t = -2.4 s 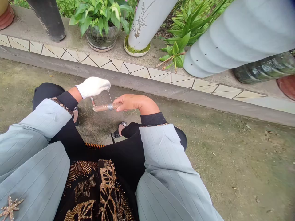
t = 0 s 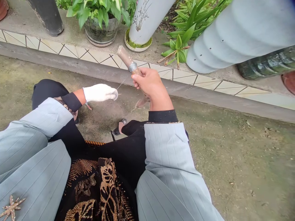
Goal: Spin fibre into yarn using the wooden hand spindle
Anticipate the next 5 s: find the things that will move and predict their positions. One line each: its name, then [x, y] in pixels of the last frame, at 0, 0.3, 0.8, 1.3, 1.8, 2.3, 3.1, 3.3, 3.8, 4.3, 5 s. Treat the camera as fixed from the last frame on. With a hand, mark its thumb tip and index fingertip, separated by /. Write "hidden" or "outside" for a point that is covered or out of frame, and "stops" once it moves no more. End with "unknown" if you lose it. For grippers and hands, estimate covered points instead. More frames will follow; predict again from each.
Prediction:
forked wooden stick wound with grey yarn: [135, 71] [118, 105] [139, 67] [116, 105] [128, 79] [131, 79] [121, 94] [118, 104] [128, 81] [126, 85] [116, 104]
left hand: [114, 97]/[113, 99] [111, 93]/[110, 94] [114, 96]/[113, 98] [109, 89]/[108, 89] [114, 97]/[112, 98] [112, 92]/[112, 94] [112, 92]/[112, 94] [109, 85]/[110, 87] [114, 100]/[113, 103] unknown
right hand: [129, 76]/[131, 79] [123, 109]/[121, 109] [133, 73]/[136, 77] [121, 109]/[118, 109] [125, 85]/[127, 85] [128, 88]/[130, 88] [123, 100]/[124, 99] [120, 109]/[118, 107] [124, 87]/[127, 89] [126, 92]/[125, 91] [120, 107]/[118, 107]

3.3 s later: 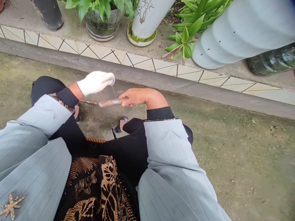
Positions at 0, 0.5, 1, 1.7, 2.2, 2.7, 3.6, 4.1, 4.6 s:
forked wooden stick wound with grey yarn: [119, 101] [130, 77] [128, 81] [117, 102] [139, 69] [132, 77] [134, 69] [121, 102] [141, 74]
left hand: [110, 82]/[111, 84] [115, 97]/[114, 100] unknown
right hand: [122, 106]/[120, 105] [125, 84]/[129, 86] [128, 89]/[127, 88] [122, 105]/[119, 104] [134, 75]/[139, 78] [128, 88]/[130, 86] [129, 82]/[131, 82] [124, 107]/[121, 105] [140, 84]/[141, 84]

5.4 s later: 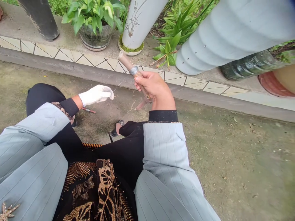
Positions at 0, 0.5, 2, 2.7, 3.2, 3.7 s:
forked wooden stick wound with grey yarn: [136, 74] [126, 89] [125, 85] [119, 100] [126, 87] [129, 82]
left hand: [114, 95]/[112, 99] [110, 96]/[111, 98] [110, 91]/[110, 96] [110, 92]/[108, 96] [113, 101]/[109, 105] [109, 87]/[109, 92]
right hand: [131, 77]/[135, 80] [128, 93]/[128, 92] [123, 95]/[123, 92] [120, 107]/[117, 104] [125, 92]/[128, 92] [128, 91]/[128, 90]

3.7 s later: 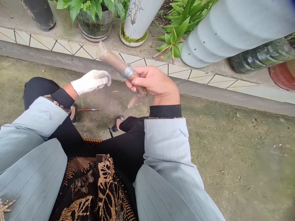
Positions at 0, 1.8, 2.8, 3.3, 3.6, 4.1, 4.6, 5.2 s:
forked wooden stick wound with grey yarn: [130, 74] [130, 70] [124, 76] [116, 99] [118, 89] [126, 79] [122, 79] [120, 84]
thin reddish wooden spindle: [89, 110] hidden [93, 115] [95, 115] [95, 115] [103, 116] stops
right hand: [129, 84]/[129, 84] [127, 82]/[128, 83] [122, 86]/[125, 86] [120, 103]/[121, 103] [118, 99]/[119, 96] [126, 86]/[129, 86] [120, 86]/[122, 89] [120, 89]/[123, 89]

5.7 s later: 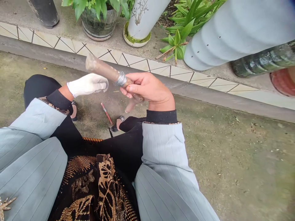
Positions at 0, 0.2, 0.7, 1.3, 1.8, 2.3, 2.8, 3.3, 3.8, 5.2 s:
forked wooden stick wound with grey yarn: [124, 81] [125, 72] [113, 95] [124, 80] [110, 101] [138, 71] [115, 94] [129, 75] [113, 96] [111, 100]
thin reddish wooden spindle: [104, 115] [104, 115] [103, 115] [103, 113] [103, 112] [103, 110] [103, 102] [103, 104] [103, 104] [99, 105]
right hand: [122, 89]/[124, 90] [120, 72]/[124, 81] [114, 100]/[116, 101] [120, 81]/[123, 86] [112, 105]/[112, 105] [135, 70]/[131, 78] [117, 99]/[117, 99] [123, 80]/[124, 86] [115, 100]/[116, 101] [112, 107]/[109, 105]

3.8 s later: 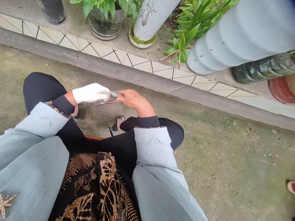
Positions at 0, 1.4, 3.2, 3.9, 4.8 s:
forked wooden stick wound with grey yarn: [116, 95] [115, 99] [125, 89] [114, 110] [112, 112]
thin reddish wooden spindle: [106, 103] [102, 103] [104, 96] [110, 93] [105, 94]
left hand: [108, 98]/[105, 102] [105, 92]/[105, 95] [106, 88]/[104, 93] [109, 97]/[106, 100] [106, 89]/[106, 93]
right hand: [118, 100]/[119, 100] [116, 106]/[113, 104] [122, 95]/[122, 95] [118, 116]/[117, 114] [116, 115]/[115, 114]

